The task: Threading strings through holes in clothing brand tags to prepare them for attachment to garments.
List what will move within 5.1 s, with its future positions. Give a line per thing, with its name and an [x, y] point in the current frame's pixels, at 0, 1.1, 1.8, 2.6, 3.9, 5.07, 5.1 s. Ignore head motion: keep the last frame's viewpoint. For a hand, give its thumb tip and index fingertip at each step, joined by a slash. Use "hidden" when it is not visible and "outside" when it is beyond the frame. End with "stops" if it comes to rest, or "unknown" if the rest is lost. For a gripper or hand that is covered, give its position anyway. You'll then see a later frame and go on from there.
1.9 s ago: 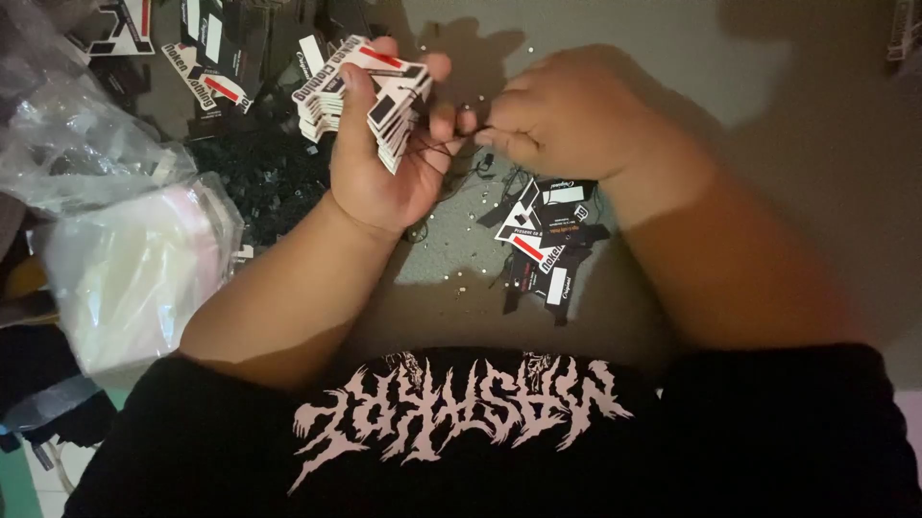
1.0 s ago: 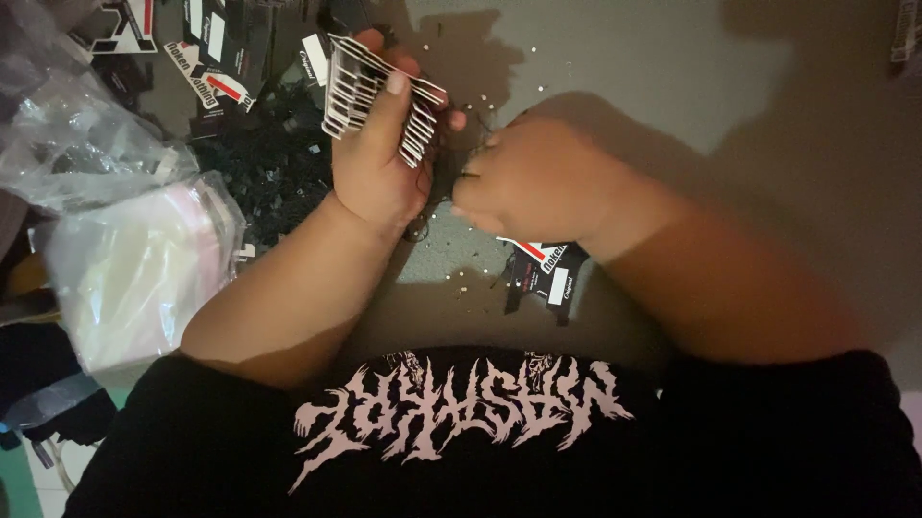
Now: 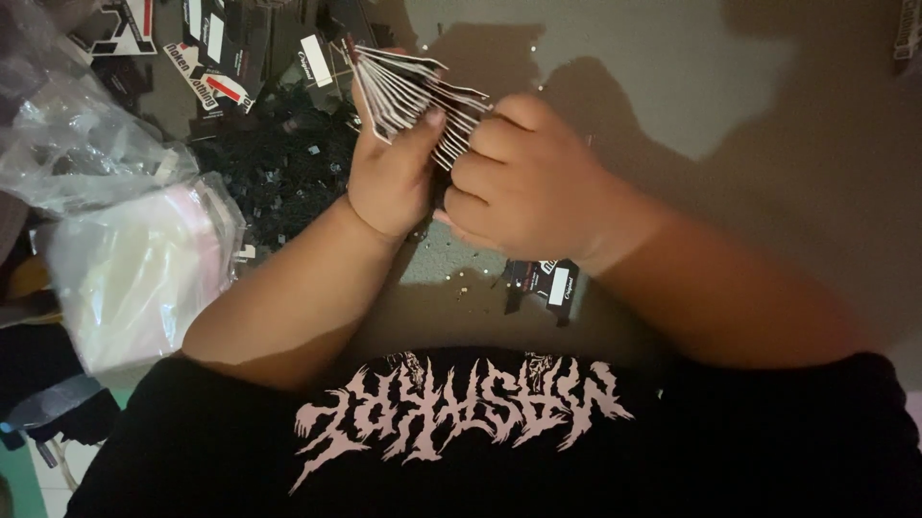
stack of clothing tags with strings: [418, 104] [457, 96] [484, 126] [471, 136] [483, 138] [480, 131] [481, 128]
left hand: [437, 117]/[404, 65] [472, 138]/[444, 88] [490, 151]/[478, 99] [458, 134]/[462, 101] [463, 106]/[502, 127] [452, 107]/[494, 118] [452, 107]/[493, 116]
right hand: [430, 199]/[474, 198] [475, 151]/[494, 154] [521, 147]/[570, 137] [490, 119]/[525, 130] [502, 91]/[490, 89] [513, 99]/[492, 81] [511, 96]/[493, 78]

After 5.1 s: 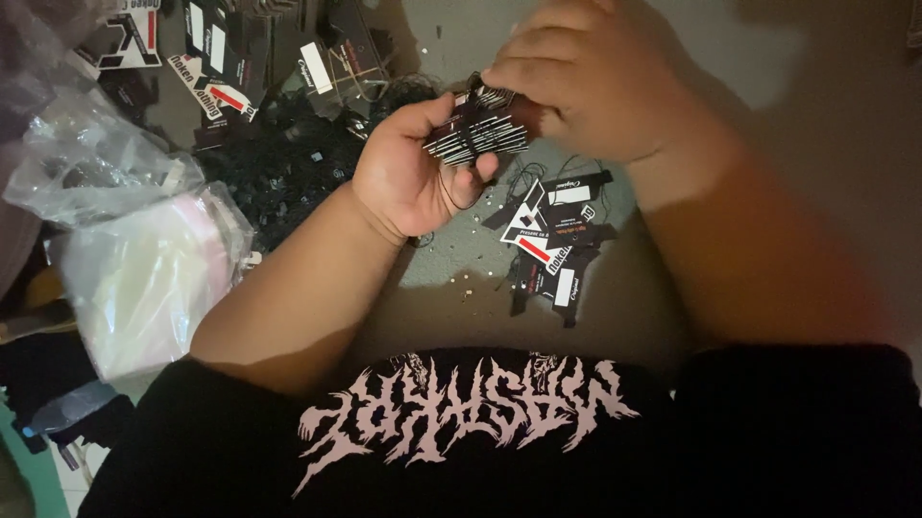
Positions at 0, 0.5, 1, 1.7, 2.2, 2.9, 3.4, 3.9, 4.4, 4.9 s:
stack of clothing tags with strings: [478, 127] [492, 70] outside hidden hidden hidden hidden hidden hidden hidden
left hand: [449, 106]/[491, 114] [428, 83]/[510, 98] [501, 134]/[516, 112] [513, 140]/[528, 132] [512, 137]/[528, 128] [516, 146]/[532, 137] [536, 205]/[543, 169] [534, 137]/[539, 127] [530, 181]/[556, 163] [524, 179]/[533, 177]
right hand: [507, 94]/[489, 76] [521, 67]/[509, 53] outside outside outside [584, 21]/[582, 16] unknown

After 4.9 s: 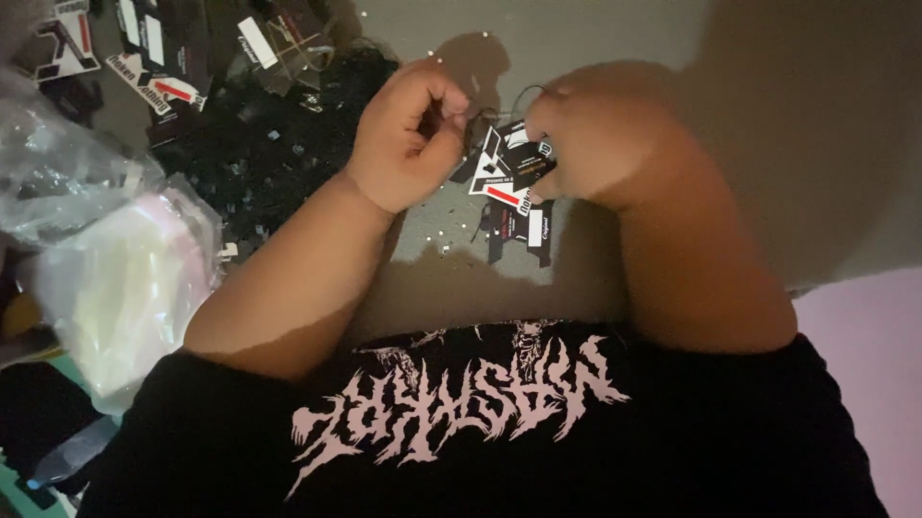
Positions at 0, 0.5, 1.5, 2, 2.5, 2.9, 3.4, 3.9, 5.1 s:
white and black logo tag: [524, 150] [506, 141] [468, 99] [467, 110] [462, 90] [439, 73] [463, 111] [480, 151] [476, 133]
left hand: [450, 116]/[457, 110] [464, 133]/[473, 117] [431, 102]/[443, 107] [434, 107]/[444, 108] [439, 103]/[439, 105] [416, 82]/[419, 82] [445, 116]/[443, 113] [458, 144]/[466, 146] [463, 131]/[465, 137]
right hand: [537, 197]/[538, 141] [528, 183]/[522, 134] [507, 84]/[494, 89] [519, 72]/[541, 7] [496, 96]/[505, 106] [646, 36]/[649, 50] [530, 74]/[546, 86] [519, 86]/[521, 93] [505, 116]/[496, 113]

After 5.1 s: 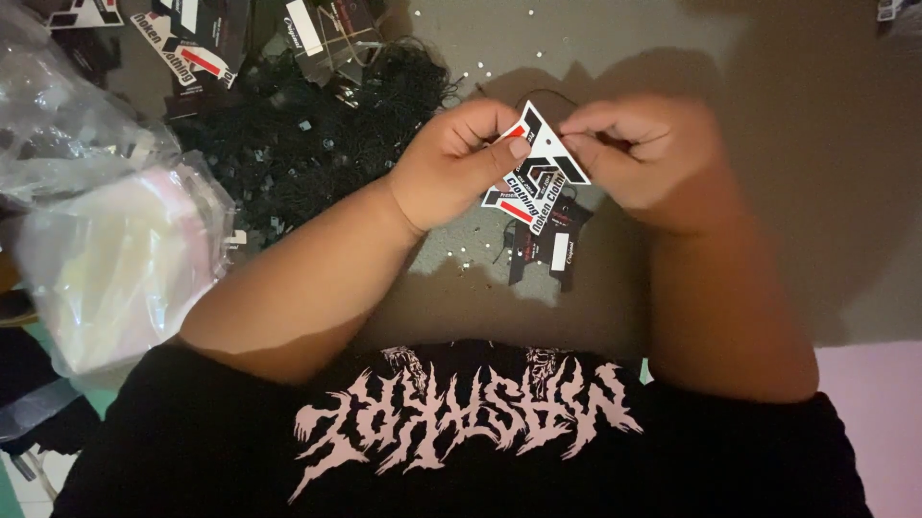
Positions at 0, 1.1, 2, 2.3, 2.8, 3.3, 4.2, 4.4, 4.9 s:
white and black logo tag: [534, 151] [534, 158] [535, 154] [547, 157] [534, 132] [556, 99] [658, 16] stops
white and black logo tag: [527, 206] [527, 206] [527, 206] [527, 206] [527, 206] [527, 206] [527, 206] [540, 207] [582, 154]
left hand: [525, 149]/[525, 155] [528, 155]/[525, 161] [533, 153]/[523, 158] [533, 159]/[520, 163] [517, 125]/[508, 139] [518, 129]/[521, 107] [535, 203]/[532, 107] [523, 179]/[514, 144] [478, 95]/[475, 113]
right hand: [567, 139]/[559, 135] [568, 149]/[560, 158] [545, 156]/[546, 151] [616, 89]/[598, 92] [677, 89]/[667, 103] [619, 82]/[617, 85] [596, 92]/[595, 88] [548, 194]/[554, 145] [584, 110]/[601, 126]

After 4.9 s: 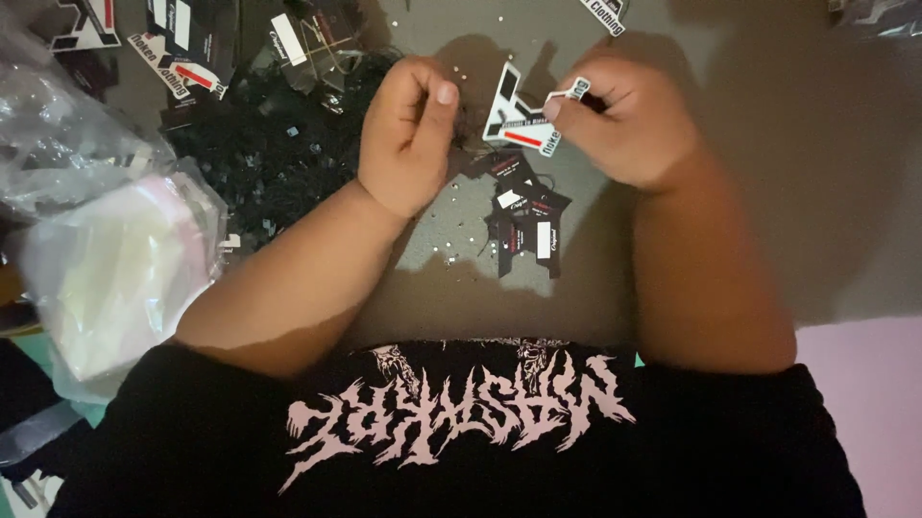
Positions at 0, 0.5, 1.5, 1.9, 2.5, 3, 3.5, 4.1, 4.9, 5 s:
white and black logo tag: [530, 115] [491, 118] [498, 167] [491, 168] [494, 169] [479, 171] [483, 167] [493, 192] [503, 204] [506, 206]
left hand: [447, 88]/[446, 106] [471, 116]/[472, 115] [492, 136]/[490, 148] [490, 149]/[489, 148] [498, 152]/[494, 145] [488, 150]/[488, 148] [483, 151]/[485, 149] [499, 169]/[506, 145] [504, 166]/[500, 170] [505, 168]/[499, 172]
right hand: [551, 104]/[568, 118] [516, 123]/[523, 102] [649, 42]/[668, 54] [511, 158]/[512, 151] [517, 142]/[535, 147] [509, 144]/[519, 139] [528, 136]/[530, 133] [522, 162]/[515, 135] [521, 164]/[503, 141] [522, 169]/[505, 146]

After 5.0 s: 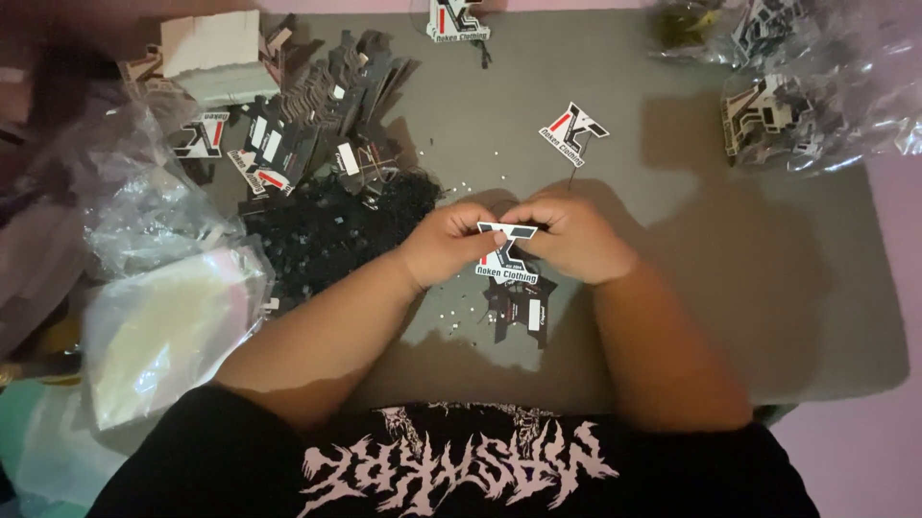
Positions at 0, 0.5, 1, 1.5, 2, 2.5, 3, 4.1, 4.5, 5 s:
white and black logo tag: [506, 252] [503, 252] [499, 260] [500, 253] [496, 238] [502, 235] [505, 249] [491, 210] [579, 120] [571, 126]
left hand: [501, 237]/[497, 240] [498, 239]/[494, 241] [499, 251]/[494, 244] [497, 238]/[491, 232] [494, 226]/[488, 223] [491, 219]/[495, 220] [497, 231]/[496, 233] [473, 193]/[480, 197] [505, 256]/[511, 235] [499, 257]/[503, 226]
right hand: [515, 237]/[503, 220] [512, 234]/[501, 230] [508, 235]/[507, 243] [509, 230]/[504, 233] [502, 228]/[496, 214] [504, 216]/[503, 222] [619, 157]/[611, 163] [512, 247]/[516, 178] [575, 159]/[618, 116] [568, 158]/[610, 118]

